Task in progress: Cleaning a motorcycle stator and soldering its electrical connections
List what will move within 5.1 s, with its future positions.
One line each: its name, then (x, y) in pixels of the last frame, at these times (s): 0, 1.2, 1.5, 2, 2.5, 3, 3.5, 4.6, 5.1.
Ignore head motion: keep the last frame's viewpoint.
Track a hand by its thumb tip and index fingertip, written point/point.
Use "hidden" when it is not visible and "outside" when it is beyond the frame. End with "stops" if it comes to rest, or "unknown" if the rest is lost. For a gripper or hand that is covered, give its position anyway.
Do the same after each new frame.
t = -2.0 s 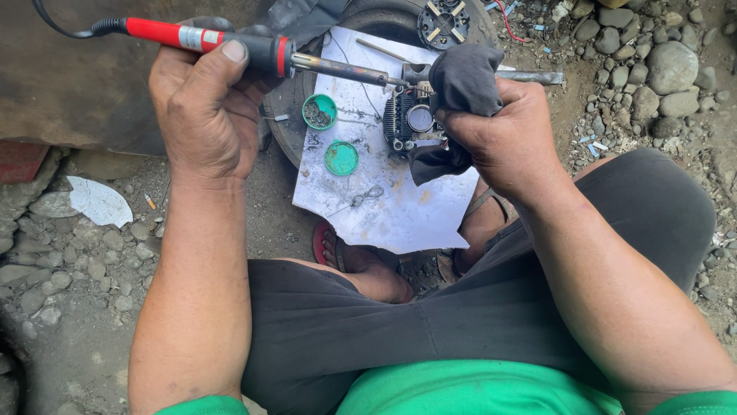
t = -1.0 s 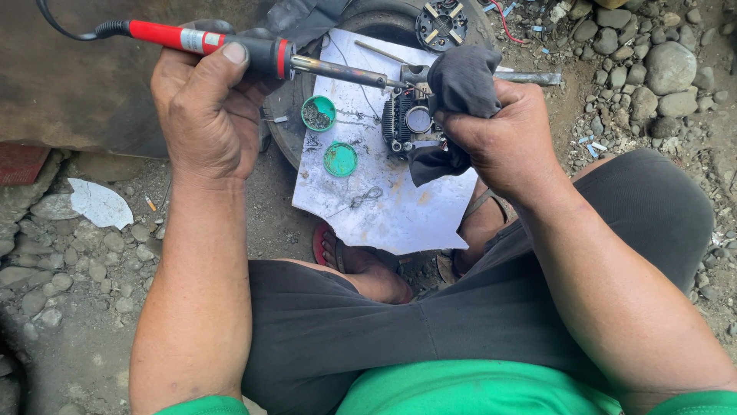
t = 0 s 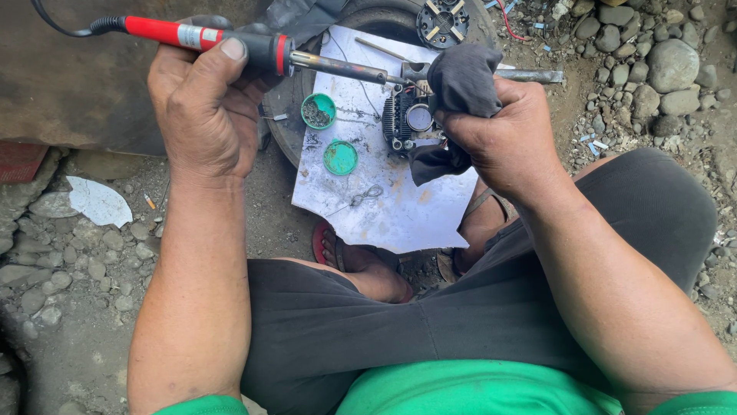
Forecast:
left hand: (233, 47)/(219, 37) (239, 47)/(232, 42) (237, 49)/(229, 35) (237, 47)/(229, 37) (236, 46)/(225, 41) (238, 47)/(225, 42) (237, 45)/(223, 42) (242, 57)/(219, 48) (246, 66)/(216, 26)
right hand: (438, 115)/(453, 118) (437, 115)/(455, 121) (437, 117)/(456, 122) (435, 115)/(451, 121) (434, 117)/(439, 111) (434, 120)/(453, 123) (437, 117)/(451, 120) (442, 113)/(452, 116) (440, 112)/(459, 119)

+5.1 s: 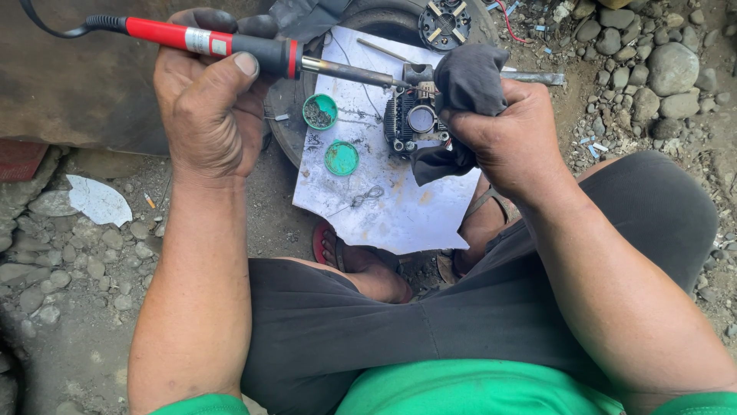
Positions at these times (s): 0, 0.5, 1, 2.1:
red and black soldering iron: (261, 53) (242, 48) (227, 39) (279, 78)
dark gray rag: (468, 98) (461, 101) (487, 88) (584, 44)
left hand: (249, 66)/(219, 26) (231, 56)/(198, 18) (221, 31)/(192, 22) (267, 90)/(282, 75)
right hand: (441, 113)/(461, 121) (449, 128)/(462, 135) (467, 115)/(477, 114) (538, 59)/(565, 38)

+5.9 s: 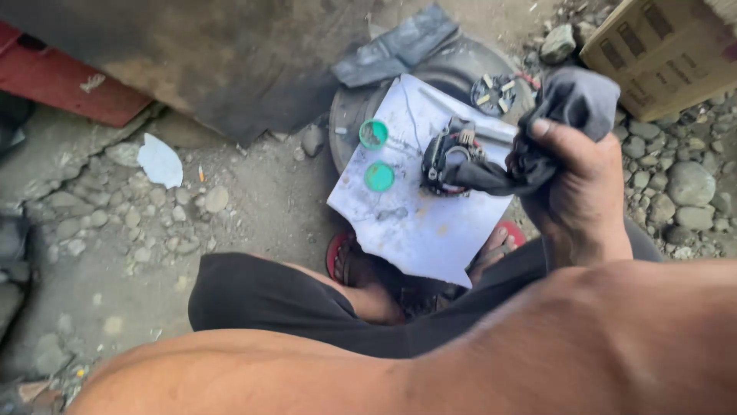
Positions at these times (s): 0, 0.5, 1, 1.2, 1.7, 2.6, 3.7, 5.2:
red and black soldering iron: hidden hidden hidden hidden hidden (354, 10) (339, 14) outside
dark gray rag: (558, 121) (610, 174) (472, 188) (408, 203) (584, 167) (495, 188) outside outside
small carbon brush with copper lead: hidden hidden hidden hidden hidden (415, 144) (229, 71) (151, 70)
right hand: (534, 130)/(548, 132) (587, 171)/(589, 171) (443, 203)/(463, 173) (392, 205)/(398, 185) (577, 134)/(582, 145) (492, 164)/(493, 171) outside outside

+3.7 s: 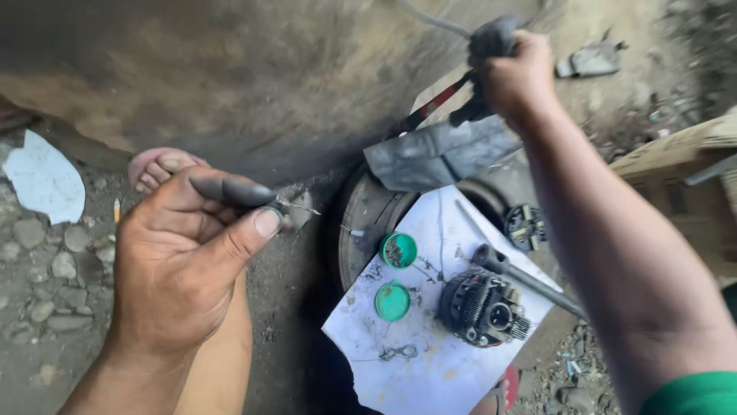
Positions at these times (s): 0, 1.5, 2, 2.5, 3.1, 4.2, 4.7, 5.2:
red and black soldering iron: (421, 113) outside (367, 14) outside outside outside outside (358, 2)
dark gray rag: (488, 55) outside (480, 22) outside outside outside outside (452, 2)
small carbon brush with copper lead: (283, 204) (143, 212) (152, 206) (131, 195) (124, 196) (135, 187) (133, 183) (133, 180)
left hand: (270, 223)/(255, 199) (134, 227)/(111, 211) (146, 217)/(120, 204) (126, 209)/(104, 198) (121, 208)/(98, 197) (130, 198)/(106, 190) (127, 195)/(103, 185) (127, 192)/(106, 181)
right hand: (468, 64)/(471, 56) outside (456, 13)/(469, 32) outside outside outside outside outside

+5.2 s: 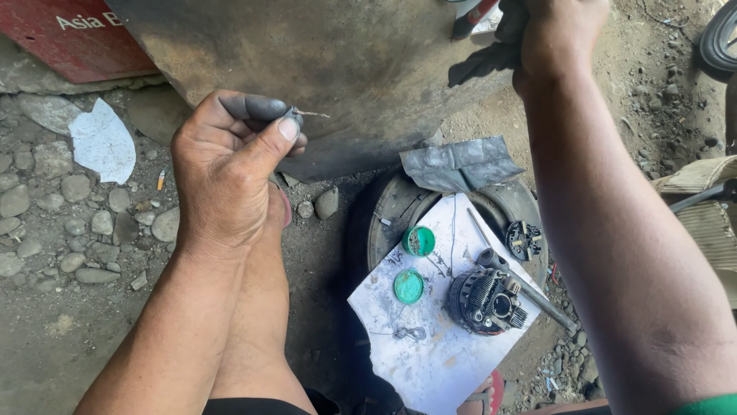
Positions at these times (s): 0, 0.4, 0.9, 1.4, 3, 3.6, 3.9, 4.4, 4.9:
red and black soldering iron: (464, 25) (462, 30) (466, 27) (467, 26) (594, 75) (574, 121) (493, 165) (629, 211) hidden
dark gray rag: (504, 41) (498, 52) (507, 50) (505, 53) (676, 93) (641, 137) (610, 154) outside (711, 228)
small carbon brush with copper lead: (296, 114) (291, 115) (295, 116) (299, 115) (294, 109) (290, 114) (272, 120) (303, 230) (418, 355)
left hand: (291, 121)/(276, 112) (288, 120)/(272, 112) (291, 122)/(275, 114) (295, 121)/(278, 114) (288, 120)/(268, 111) (283, 124)/(263, 115) (265, 131)/(245, 123) (291, 235)/(268, 223) (409, 354)/(396, 347)
right hand: outside/(545, 3) (506, 3)/(514, 6) outside (510, 0)/outside (710, 54)/(725, 42) (653, 97)/(659, 113) (595, 162)/(618, 147) (715, 204)/outside (712, 261)/(689, 225)

